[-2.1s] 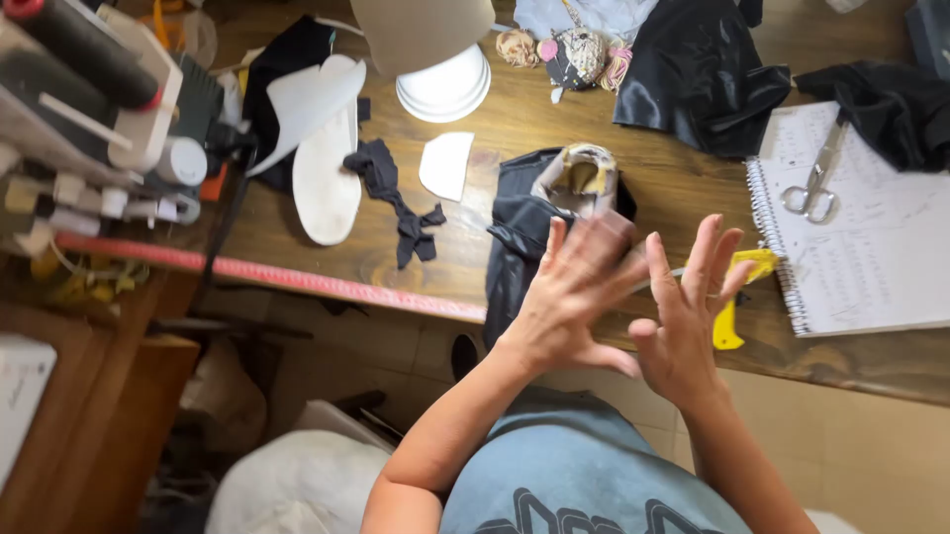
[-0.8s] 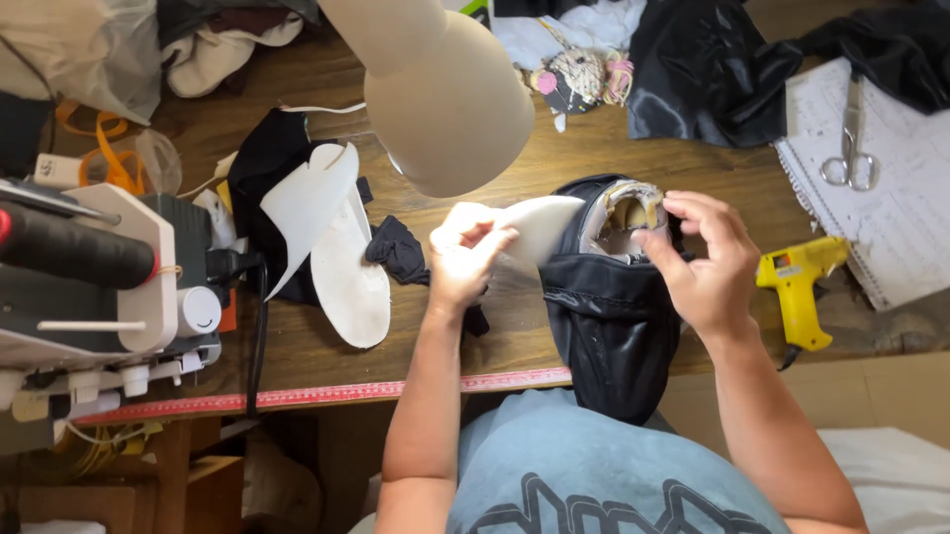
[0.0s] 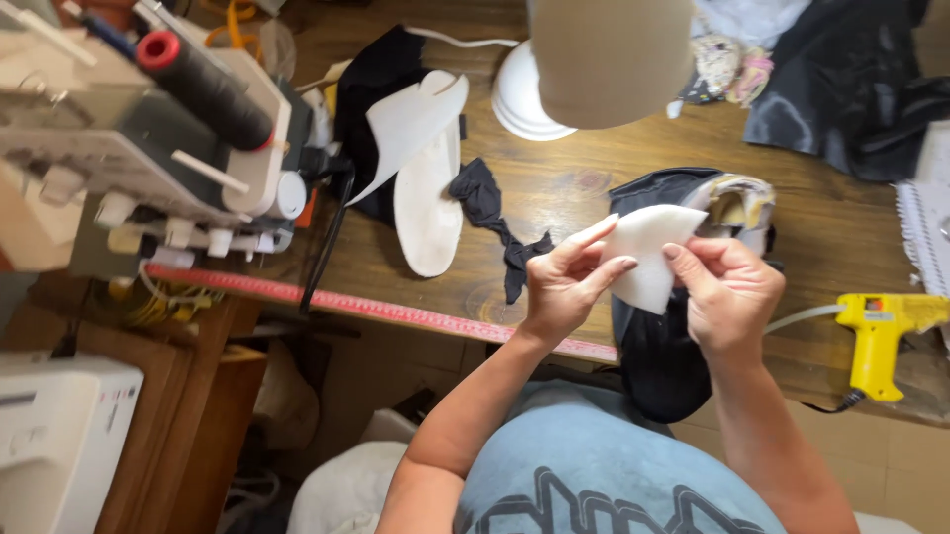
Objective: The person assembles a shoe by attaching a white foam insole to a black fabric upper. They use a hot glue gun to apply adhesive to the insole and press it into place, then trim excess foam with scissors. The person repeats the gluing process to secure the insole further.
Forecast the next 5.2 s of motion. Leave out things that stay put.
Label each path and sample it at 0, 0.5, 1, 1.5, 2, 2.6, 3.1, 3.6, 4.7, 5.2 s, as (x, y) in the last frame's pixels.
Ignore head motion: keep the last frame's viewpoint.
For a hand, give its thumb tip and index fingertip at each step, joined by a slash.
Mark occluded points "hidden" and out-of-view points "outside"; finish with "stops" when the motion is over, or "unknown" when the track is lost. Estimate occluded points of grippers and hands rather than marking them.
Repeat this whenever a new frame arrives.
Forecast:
small white foam piece: (647, 252) (711, 226) (791, 171) (758, 193) (749, 187) (762, 201) (750, 199) (745, 199) (771, 192) (775, 207)
shoe with black fabric upper: (668, 319) (668, 319) (668, 319) (688, 304) (690, 304) (684, 304) (688, 304) (691, 297) (691, 293) (686, 291)
left hand: (630, 263)/(612, 218) (660, 219)/(670, 194) (748, 182)/(745, 153) (725, 214)/(715, 208) (703, 208)/(721, 186) (745, 194)/(740, 188) (727, 196)/(728, 188) (734, 207)/(742, 192) (749, 201)/(784, 163) (759, 216)/(781, 190)
right hand: (670, 244)/(682, 242) (685, 262)/(689, 273) (815, 195)/(835, 181) (775, 215)/(784, 222) (751, 206)/(754, 226) (758, 213)/(769, 222) (763, 229)/(783, 222) (764, 225)/(764, 189) (778, 213)/(775, 216) (784, 222)/(777, 226)

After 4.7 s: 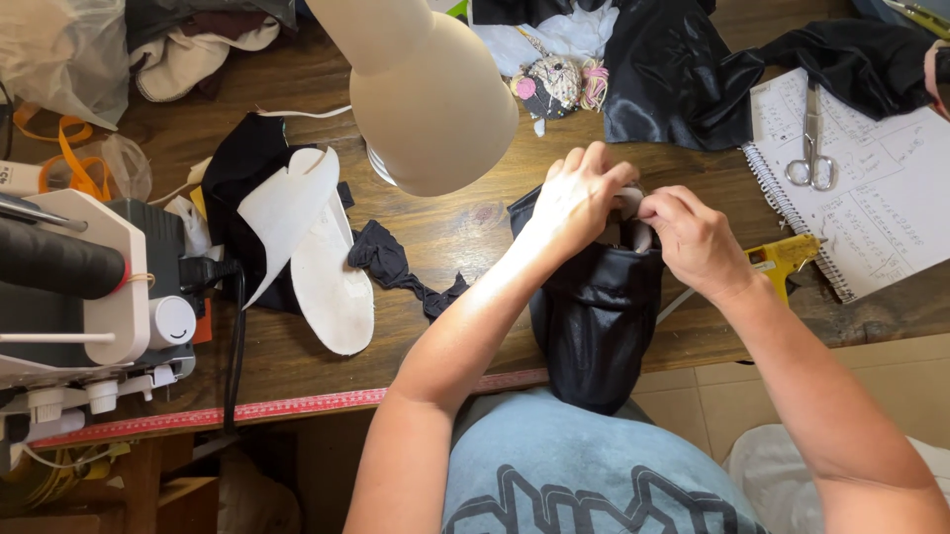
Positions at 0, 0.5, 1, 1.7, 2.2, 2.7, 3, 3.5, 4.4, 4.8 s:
small white foam piece: (629, 196) (636, 208) (638, 201) (635, 194) (637, 194) (633, 192) (610, 195) (606, 207) (610, 220) (619, 213)
shoe with black fabric upper: (597, 301) (592, 300) (596, 302) (610, 305) (615, 302) (617, 298) (618, 297) (618, 300) (621, 299) (625, 302)
left hand: (619, 203)/(634, 165) (632, 213)/(641, 188) (637, 202)/(642, 186) (622, 195)/(630, 191) (624, 201)/(628, 187) (625, 214)/(621, 165) (600, 226)/(585, 192) (600, 233)/(588, 195) (594, 229)/(598, 200) (594, 230)/(599, 199)
right hand: (644, 210)/(642, 213) (648, 219)/(644, 224) (653, 219)/(651, 230) (648, 219)/(650, 229) (656, 219)/(660, 224) (639, 204)/(654, 178) (628, 202)/(637, 171) (632, 189)/(616, 194) (605, 215)/(619, 211) (618, 213)/(627, 208)

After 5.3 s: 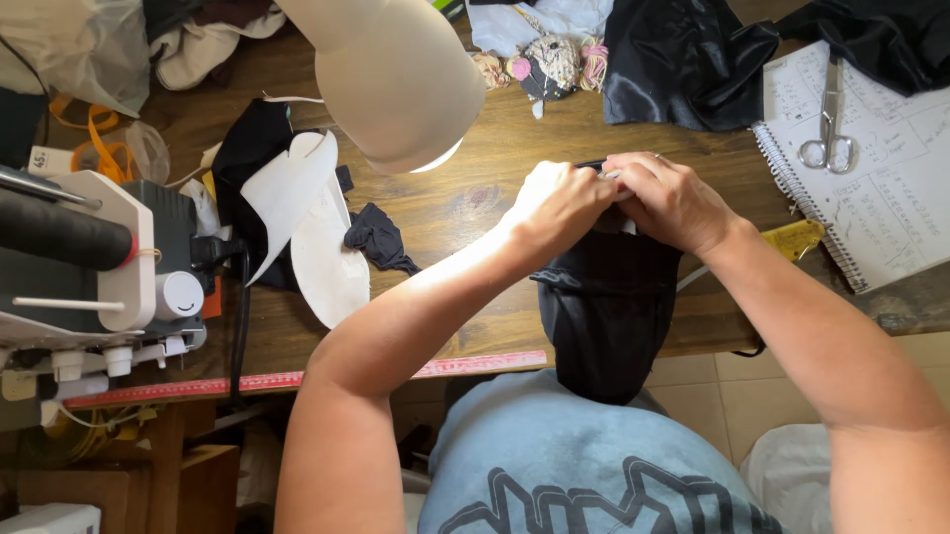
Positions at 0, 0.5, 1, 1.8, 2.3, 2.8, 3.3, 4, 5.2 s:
small white foam piece: (612, 178) (618, 187) (610, 193) (628, 188) (644, 189) (632, 190) (626, 186) (623, 202) (634, 208)
shoe with black fabric upper: (606, 291) (608, 294) (591, 289) (592, 290) (597, 289) (588, 292) (584, 290) (586, 290) (614, 290)
yellow hot glue gun: (793, 239) (793, 239) (793, 239) (793, 239) (793, 239) (793, 239) (793, 239) (793, 239) (851, 268)
left hand: (593, 197)/(603, 190) (593, 205)/(588, 210) (595, 209)/(588, 200) (615, 204)/(614, 176) (623, 182)/(630, 173) (624, 200)/(641, 172) (625, 192)/(632, 173) (594, 195)/(601, 201) (612, 224)/(636, 221)
right hand: (611, 187)/(624, 191) (615, 183)/(626, 189) (612, 186)/(620, 189) (639, 201)/(651, 179) (639, 199)/(659, 186) (632, 196)/(642, 179) (639, 190)/(645, 178) (641, 212)/(639, 210) (794, 263)/(808, 266)

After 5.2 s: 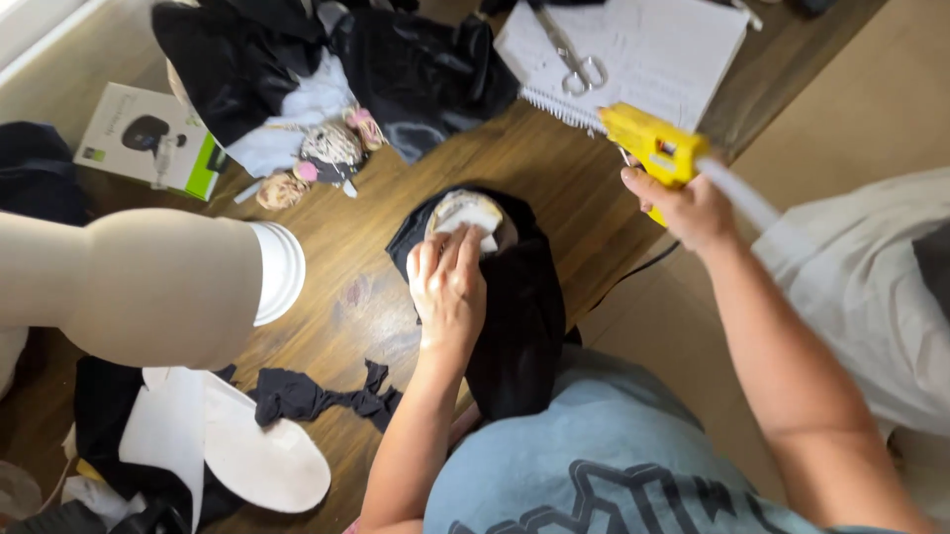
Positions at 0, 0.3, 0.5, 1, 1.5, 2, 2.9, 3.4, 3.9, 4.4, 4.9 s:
small white foam piece: (469, 223) (459, 218) (448, 221) (469, 213) (467, 222) (466, 223) (467, 221) (471, 219) (471, 219) (464, 218) (501, 195)
shoe with black fabric upper: (505, 297) (506, 315) (494, 318) (442, 296) (444, 297) (445, 298) (444, 308) (441, 307) (444, 307) (441, 326) (486, 301)
yellow hot glue gun: (656, 148) (502, 199) (466, 200) (478, 196) (479, 203) (483, 202) (494, 215) (517, 211) (543, 215) (569, 215) (566, 199)
left hand: (463, 247)/(479, 231) (510, 262)/(469, 221) (537, 289)/(465, 231) (539, 290)/(464, 230) (523, 278)/(474, 224) (525, 277)/(473, 223) (519, 278)/(471, 231) (512, 278)/(468, 231) (515, 281)/(470, 233) (488, 261)/(446, 232) (478, 200)/(474, 170)
right hand: (618, 172)/(629, 167) (507, 234)/(494, 195) (478, 230)/(471, 194) (489, 212)/(521, 221) (489, 220)/(519, 225) (491, 225)/(529, 212) (499, 234)/(529, 222) (517, 226)/(535, 225) (539, 234)/(574, 252) (561, 219)/(574, 228) (566, 208)/(568, 198)

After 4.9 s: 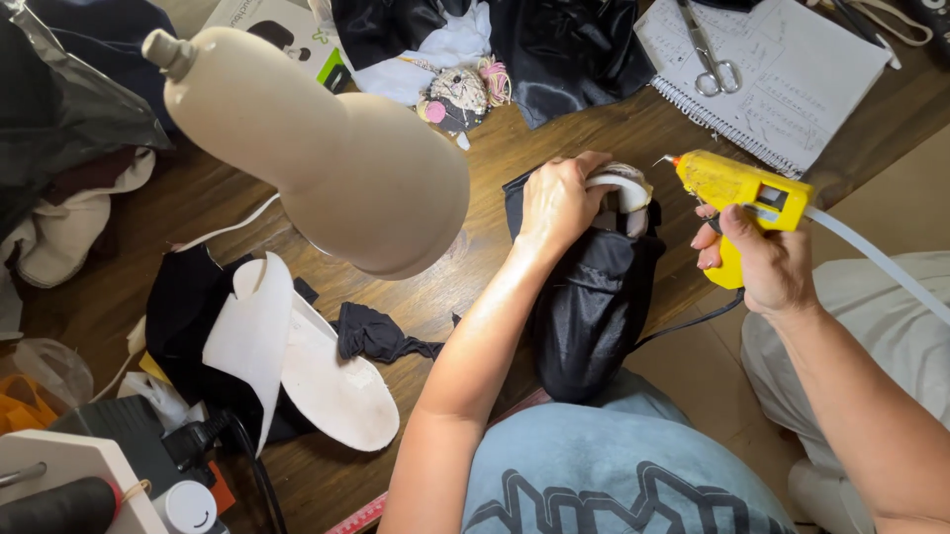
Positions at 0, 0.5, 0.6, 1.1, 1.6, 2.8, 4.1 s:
small white foam piece: (623, 185) (625, 186) (624, 189) (631, 192) (608, 189) (604, 185) (624, 187)
shoe with black fabric upper: (589, 286) (601, 280) (599, 280) (604, 273) (578, 239) (596, 270) (605, 265)
yellow hot glue gun: (745, 197) (744, 171) (756, 168) (765, 179) (696, 170) (697, 179) (683, 146)
left hand: (605, 185)/(607, 155) (625, 199)/(630, 162) (626, 194)/(627, 167) (623, 185)/(631, 166) (666, 247)/(641, 216) (630, 213)/(609, 203) (604, 179)/(608, 192)
right hand: (729, 207)/(718, 199) (734, 185)/(716, 175) (748, 180)/(723, 177) (742, 195)/(719, 195) (634, 210)/(656, 191) (636, 204)/(651, 201) (625, 179)/(641, 160)

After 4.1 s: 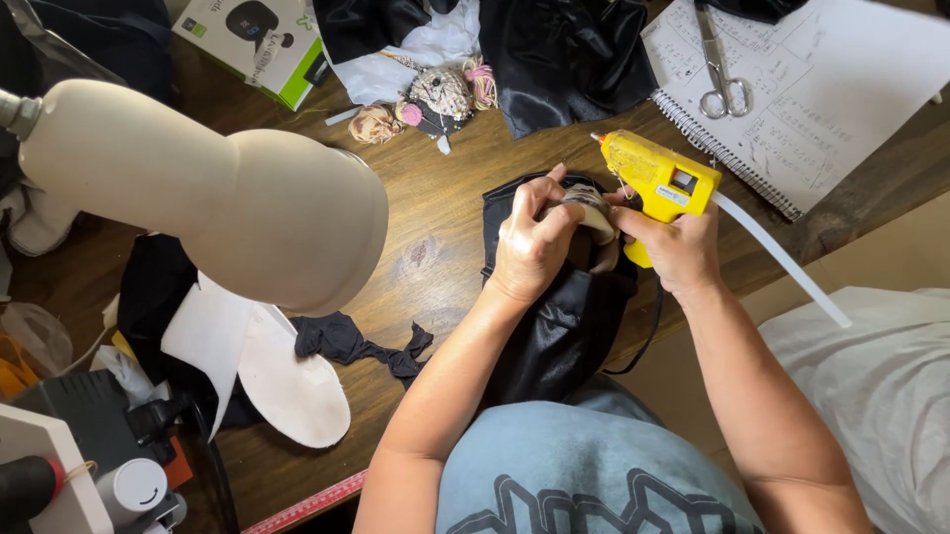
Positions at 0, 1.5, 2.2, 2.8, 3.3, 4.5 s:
small white foam piece: (591, 217) (576, 204) (584, 204) stops
shoe with black fabric upper: (557, 300) (537, 289) (539, 289) (544, 288) (548, 286) (557, 287)
yellow hot glue gun: (662, 178) (639, 171) (670, 170) (686, 179) (700, 195) (703, 234)
left hand: (572, 205)/(575, 219) (538, 205)/(550, 215) (554, 204)/(550, 208) (550, 197)/(562, 198) (547, 198)/(558, 199) (542, 203)/(555, 203)
right hand: (597, 206)/(616, 187) (621, 207)/(629, 198) (648, 205)/(667, 209) (663, 209)/(673, 199) (679, 221)/(685, 215) (682, 253)/(690, 252)

